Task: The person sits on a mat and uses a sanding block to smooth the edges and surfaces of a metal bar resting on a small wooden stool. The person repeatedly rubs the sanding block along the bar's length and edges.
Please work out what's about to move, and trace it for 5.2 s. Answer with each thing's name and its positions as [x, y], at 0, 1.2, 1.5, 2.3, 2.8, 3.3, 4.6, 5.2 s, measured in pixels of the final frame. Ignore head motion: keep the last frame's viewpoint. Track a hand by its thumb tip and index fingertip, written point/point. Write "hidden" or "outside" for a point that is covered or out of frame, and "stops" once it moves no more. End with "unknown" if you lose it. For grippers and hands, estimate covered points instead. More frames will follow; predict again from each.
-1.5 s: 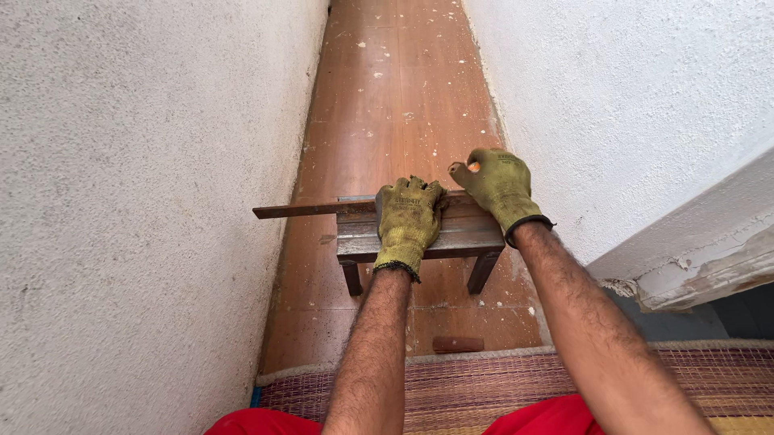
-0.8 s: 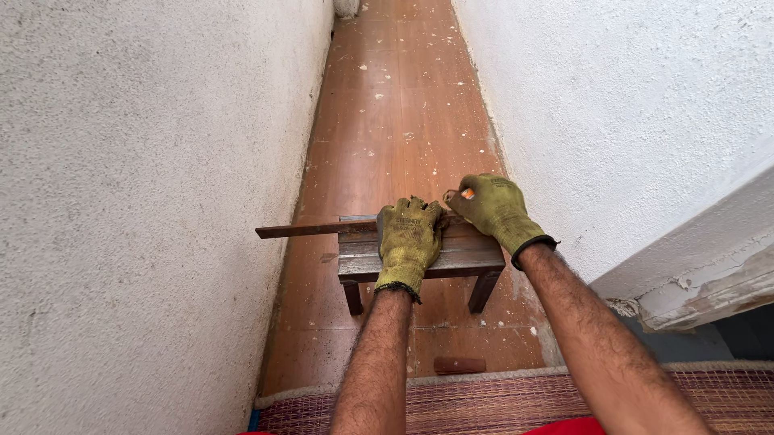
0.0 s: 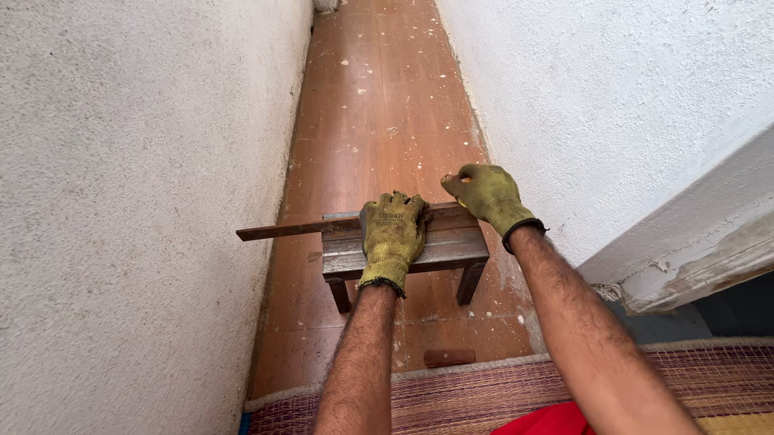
yellow and orange sanding block: hidden [480, 194] [481, 202] [490, 192] [492, 186] [521, 217] [478, 188] [451, 195]
right hand: [443, 186]/[460, 190] [461, 179]/[479, 186] [470, 183]/[486, 188] [475, 184]/[483, 180] [486, 186]/[495, 172] [515, 206]/[527, 196] [469, 180]/[479, 179] [440, 186]/[451, 184]

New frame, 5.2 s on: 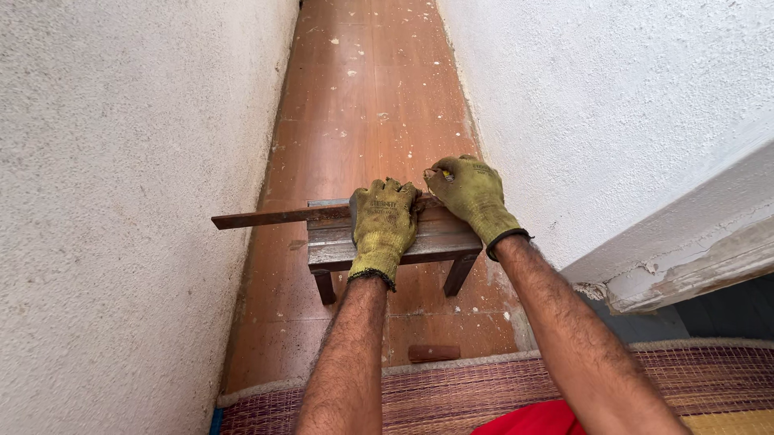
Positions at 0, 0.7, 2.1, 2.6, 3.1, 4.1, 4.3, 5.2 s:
right hand: [429, 174]/[440, 172] [445, 172]/[450, 176] [434, 177]/[440, 181] [443, 166]/[450, 170] [437, 173]/[443, 173] [443, 168]/[445, 177] [443, 166]/[447, 176] [431, 172]/[441, 175]

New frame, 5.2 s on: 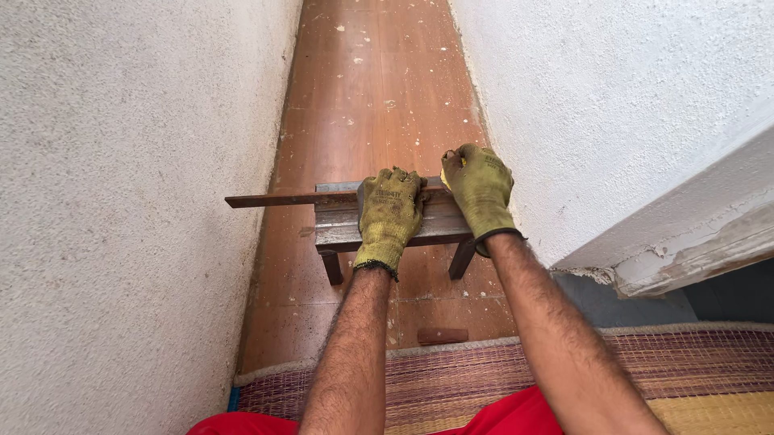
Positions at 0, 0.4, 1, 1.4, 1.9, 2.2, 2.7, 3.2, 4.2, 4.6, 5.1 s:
yellow and orange sanding block: [447, 176] [440, 174] [436, 188] [449, 178] [442, 175] [439, 180] [460, 174] [460, 178] [492, 170] [512, 183] [503, 175]
right hand: [446, 156]/[456, 159] [441, 153]/[447, 158] [435, 162]/[444, 161] [452, 156]/[459, 164] [441, 151]/[450, 156] [439, 160]/[445, 165] [459, 155]/[463, 165] [464, 155]/[469, 165] [480, 163]/[498, 165] [504, 175]/[512, 167] [492, 162]/[507, 155]

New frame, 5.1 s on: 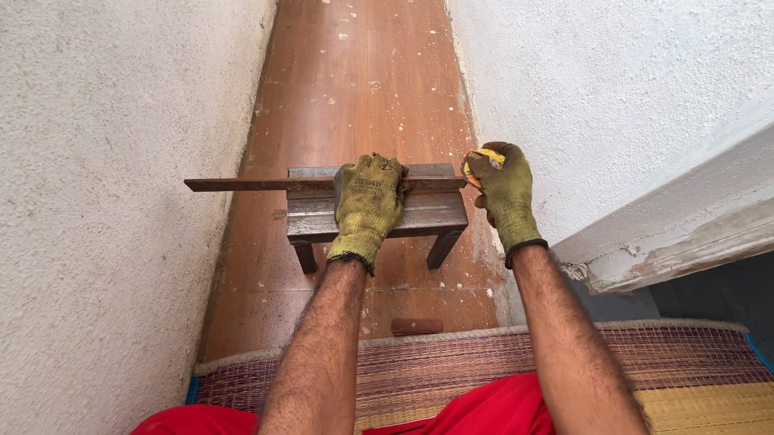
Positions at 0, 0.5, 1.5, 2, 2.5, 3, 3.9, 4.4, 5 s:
yellow and orange sanding block: [481, 167] [507, 203] [465, 183] [448, 191] [451, 186] [437, 187] [442, 194] [427, 193] [462, 187]
right hand: [471, 152]/[486, 147] [519, 191]/[505, 189] [453, 187]/[451, 163] [431, 205]/[454, 163] [443, 201]/[444, 168] [430, 191]/[431, 167] [434, 196]/[440, 176] [426, 196]/[431, 174] [442, 192]/[449, 171]

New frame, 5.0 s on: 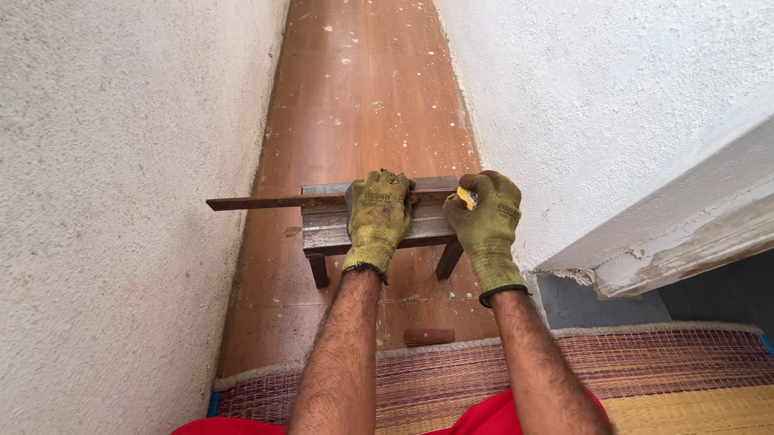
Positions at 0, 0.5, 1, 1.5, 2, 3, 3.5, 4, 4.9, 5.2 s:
yellow and orange sanding block: [467, 198] [426, 204] [428, 202] [460, 191] [428, 203] [408, 203] [407, 204] [448, 210] [461, 194] [457, 194]
left hand: [412, 196]/[406, 186] [398, 204]/[393, 190] [378, 201]/[372, 191] [378, 198]/[371, 190] [381, 198]/[371, 191] [377, 200]/[368, 190] [378, 197]/[368, 192] [384, 202]/[370, 194] [381, 202]/[367, 193] [328, 205]/[315, 197]
right hand: [448, 204]/[454, 184] [418, 212]/[421, 190] [420, 208]/[422, 186] [439, 193]/[443, 176] [424, 211]/[421, 188] [405, 215]/[400, 193] [410, 213]/[400, 189] [436, 218]/[429, 193] [450, 200]/[444, 177] [451, 204]/[444, 180]

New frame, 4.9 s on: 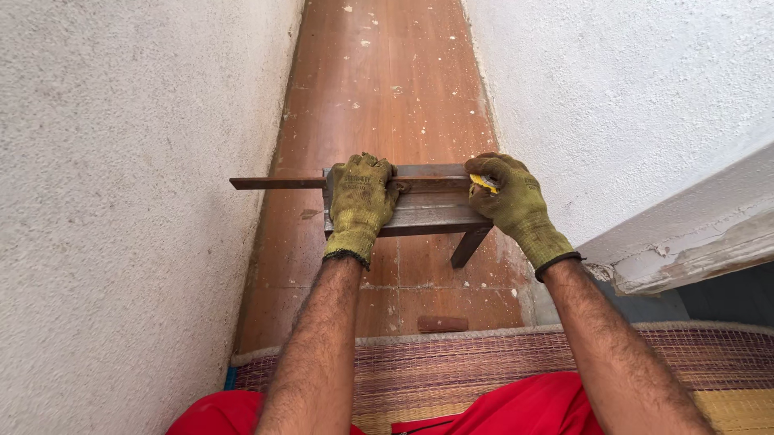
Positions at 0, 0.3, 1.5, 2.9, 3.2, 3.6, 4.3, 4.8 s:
rusty flat metal bar: [365, 184] [373, 185] [380, 185] [385, 187] [395, 184] [389, 196] [395, 192] [389, 196]
yellow and orange sanding block: [484, 184] [479, 184] [377, 188] [494, 179] [404, 184] [494, 189] [428, 197] [342, 203]
left hand: [402, 189]/[388, 180] [349, 191]/[336, 182] [306, 201]/[300, 197] [317, 202]/[314, 198] [316, 205]/[316, 199] [328, 224]/[321, 201] [316, 206]/[304, 218] [317, 210]/[302, 214]
right hand: [472, 190]/[467, 166] [472, 194]/[467, 169] [380, 200]/[372, 177] [484, 191]/[478, 166] [407, 198]/[402, 177] [489, 196]/[483, 174] [428, 205]/[413, 181] [351, 214]/[338, 192]

